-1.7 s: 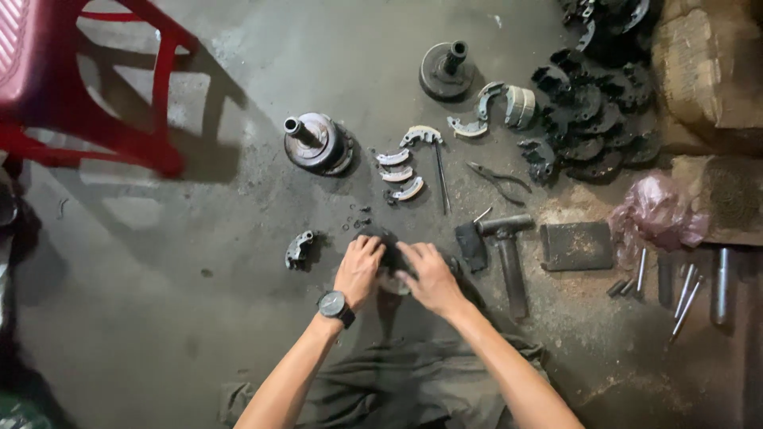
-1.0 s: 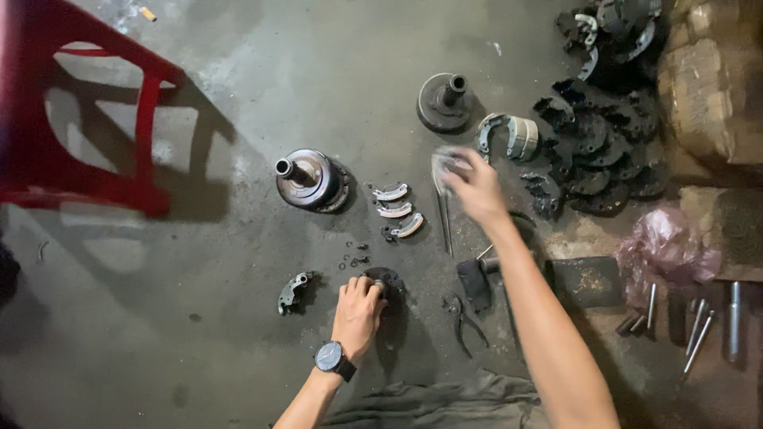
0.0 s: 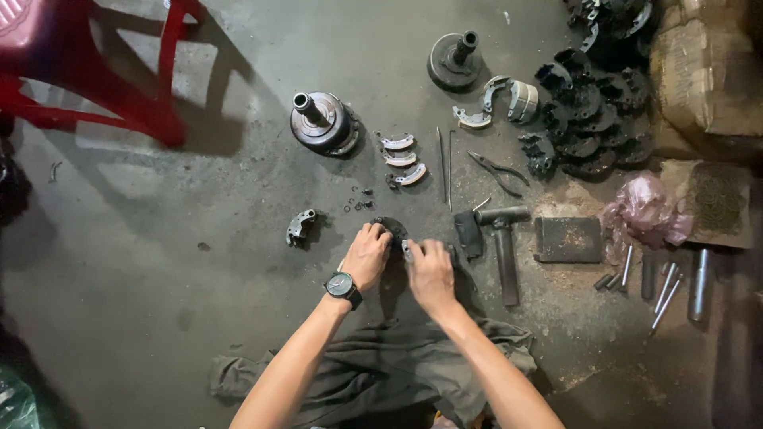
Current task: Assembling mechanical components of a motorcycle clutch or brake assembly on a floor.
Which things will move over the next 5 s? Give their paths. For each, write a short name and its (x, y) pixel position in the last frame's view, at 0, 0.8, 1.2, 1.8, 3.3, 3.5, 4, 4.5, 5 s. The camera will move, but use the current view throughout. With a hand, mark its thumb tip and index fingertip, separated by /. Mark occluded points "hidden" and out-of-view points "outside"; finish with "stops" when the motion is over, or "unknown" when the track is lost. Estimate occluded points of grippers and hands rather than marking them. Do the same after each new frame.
round black clutch base plate with hub: (389, 236) (389, 239) (380, 237) (384, 240) (386, 253) (386, 247) stops
curved silver clutch shoe: (408, 250) (405, 262) (397, 278) (397, 278) (381, 297) (391, 284) hidden hidden hidden
curved silver clutch shoe: (472, 118) (472, 118) (472, 118) (447, 190) (398, 239) (397, 230) (405, 242) (404, 236) (405, 247)
curved silver clutch shoe: hidden (341, 260) (338, 239) (338, 239) (349, 228) (342, 233) hidden hidden hidden
left hand: (386, 249)/(390, 239) (384, 255)/(390, 243) (388, 253)/(384, 241) (386, 251)/(381, 243) (383, 258)/(389, 234) (390, 259)/(386, 217) (395, 256)/(373, 221) stops
right hand: (404, 263)/(412, 240) (412, 270)/(410, 244) (474, 157)/(472, 136) (443, 201)/(452, 175) (448, 229)/(454, 212) (421, 255)/(425, 240) (447, 237)/(453, 219) (396, 233)/(416, 224) (411, 235)/(402, 221)

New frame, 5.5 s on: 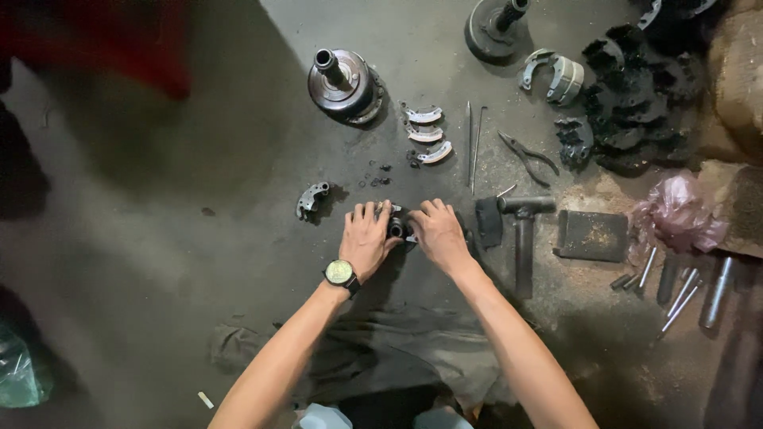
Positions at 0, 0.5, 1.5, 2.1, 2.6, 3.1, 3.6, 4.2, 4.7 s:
round black clutch base plate with hub: (396, 226) (396, 225) (404, 228) (404, 233) (404, 231) (406, 232) (406, 233) (437, 260) (430, 259)
curved silver clutch shoe: hidden hidden (412, 260) (418, 254) (422, 258) (423, 259) (425, 232) (463, 261) hidden
curved silver clutch shoe: (411, 235) (428, 226) (405, 206) (401, 210) (401, 208) (402, 210) (403, 211) (439, 231) hidden
left hand: (398, 240)/(386, 200) (396, 239)/(386, 199) (388, 263)/(406, 202) (402, 268)/(394, 204) (404, 259)/(394, 202) (404, 264)/(394, 204) (406, 267)/(397, 204) (443, 308)/(428, 219) (438, 303)/(424, 217)
right hand: (412, 224)/(411, 217) (446, 223)/(455, 205) (413, 266)/(422, 244) (415, 265)/(427, 242) (418, 230)/(426, 225) (421, 231)/(422, 223) (478, 218)/(492, 196) (470, 237)/(447, 232) (434, 288)/(438, 222)

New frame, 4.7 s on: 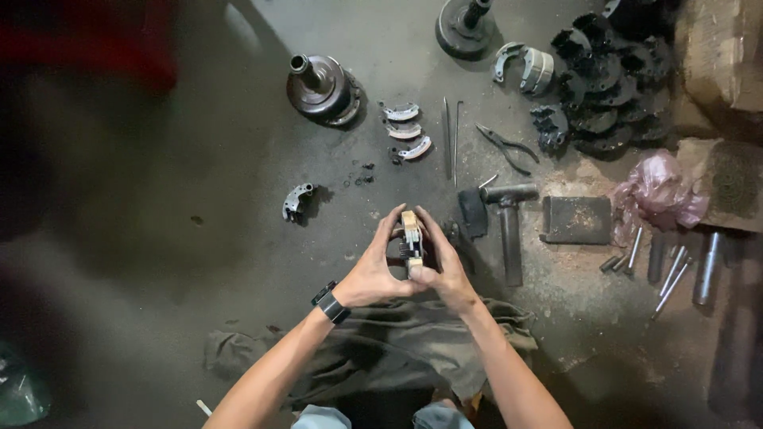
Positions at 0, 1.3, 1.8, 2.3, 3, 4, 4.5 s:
round black clutch base plate with hub: (410, 244) (410, 250) (424, 265) (413, 249) (387, 228) (379, 229) (370, 195)
curved silver clutch shoe: hidden hidden hidden hidden hidden (396, 226) (386, 191)
curved silver clutch shoe: hidden hidden hidden hidden hidden (365, 215) (356, 175)
curved silver clutch shoe: hidden hidden hidden hidden hidden (372, 248) (366, 215)
worn clutch shoe with spring: (414, 149) (414, 149) (414, 149) (414, 149) (414, 149) (425, 143) (411, 126)
left hand: (420, 286)/(402, 206) (418, 288)/(411, 212) (416, 306)/(429, 227) (418, 289)/(412, 214) (392, 256)/(411, 214) (346, 184)/(346, 172) (356, 205)/(347, 173)
right hand: (414, 271)/(417, 210) (410, 269)/(419, 216) (446, 232)/(425, 235) (411, 280)/(418, 216) (433, 227)/(448, 199) (401, 164)/(398, 158) (395, 131)/(397, 125)

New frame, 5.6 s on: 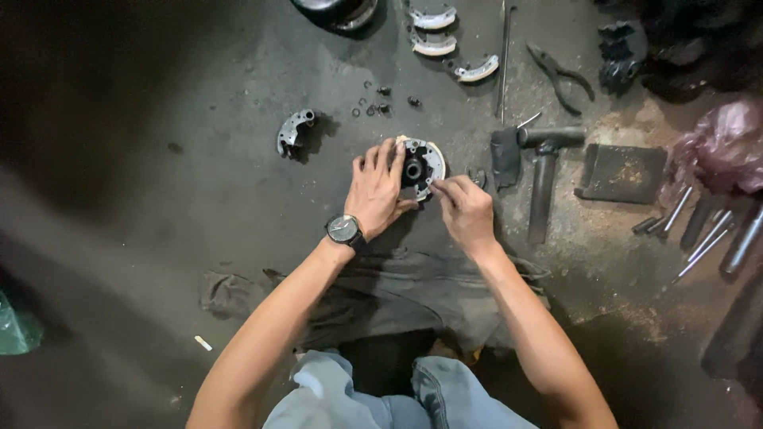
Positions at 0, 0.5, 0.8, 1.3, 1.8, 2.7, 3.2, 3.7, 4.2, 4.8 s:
round black clutch base plate with hub: (414, 170) (411, 181) (414, 189) (418, 189) stops
left hand: (412, 207)/(399, 143) (395, 188)/(387, 142) (398, 182)/(410, 145) (347, 153)/(343, 137) (374, 175)/(370, 169) (362, 143)/(363, 134) (389, 201)/(390, 196) (396, 208)/(402, 202) (395, 201)/(397, 186) (371, 129)/(376, 123)
right hand: (437, 188)/(438, 182) (444, 184)/(450, 172) (437, 176)/(431, 153) outside (384, 137)/(379, 128) (434, 173)/(435, 163) (422, 168)/(425, 156) (422, 170)/(426, 164) (406, 145)/(404, 134) (516, 105)/(519, 95)

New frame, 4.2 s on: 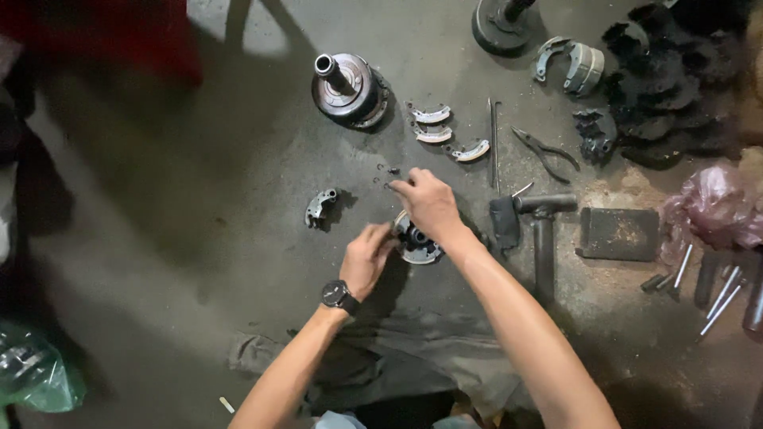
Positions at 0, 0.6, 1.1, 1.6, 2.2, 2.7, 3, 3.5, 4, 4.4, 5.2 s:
dark metal pliers: (483, 256) (483, 256) (483, 256) (460, 250) (444, 222) (422, 230) (425, 230) (425, 231) (433, 229) (459, 221) (450, 228)
left hand: (391, 243)/(392, 229) (370, 180)/(374, 174) (389, 188)/(389, 178) (397, 210)/(400, 202) (399, 214)/(402, 209) (408, 225)/(405, 216) (413, 225)/(411, 218) (414, 223)/(409, 217) (408, 218)/(406, 213) (403, 211)/(403, 212) (415, 196)/(414, 192)
right hand: (400, 193)/(398, 183) (494, 156)/(496, 148) (510, 179)/(515, 186) (460, 260)/(472, 243) (441, 235)/(432, 238) (419, 243)/(425, 245) (424, 239)/(428, 244) (424, 234)/(427, 251) (432, 230)/(425, 235) (459, 221)/(441, 234) (446, 232)/(439, 240)

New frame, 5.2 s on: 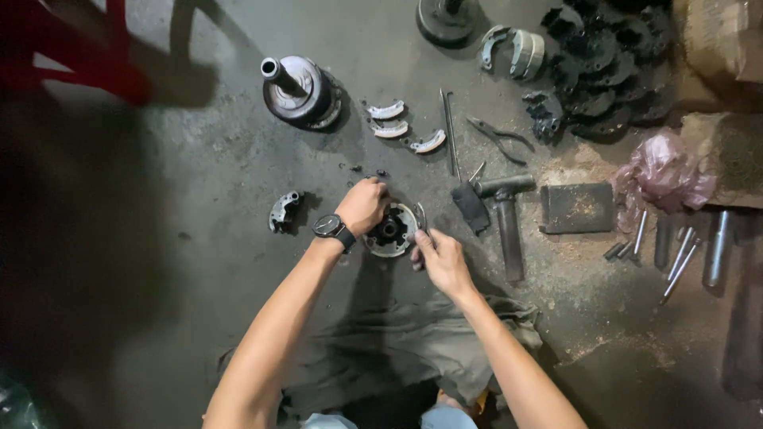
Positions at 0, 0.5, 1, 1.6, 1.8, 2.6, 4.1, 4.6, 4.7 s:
round black clutch base plate with hub: (389, 229) (385, 218) (382, 214) (382, 217) (381, 219) stops
dark metal pliers: (421, 229) (414, 232) (407, 218) (403, 215) (403, 216) (399, 210) (403, 214) (393, 194) (393, 193)
left hand: (386, 200)/(385, 197) (380, 202)/(381, 191) (378, 201)/(380, 189) (378, 204)/(379, 192) (378, 205)/(379, 193) (378, 207)/(381, 196) (379, 209)/(382, 198) (392, 259)/(373, 202) (392, 256)/(374, 201)
right hand: (418, 233)/(413, 242) (412, 207)/(405, 219) (404, 198)/(403, 217) (396, 201)/(405, 219) (397, 202)/(406, 219) (396, 203)/(409, 222) (400, 208)/(410, 225) (392, 197)/(399, 202) (394, 199)/(399, 204)

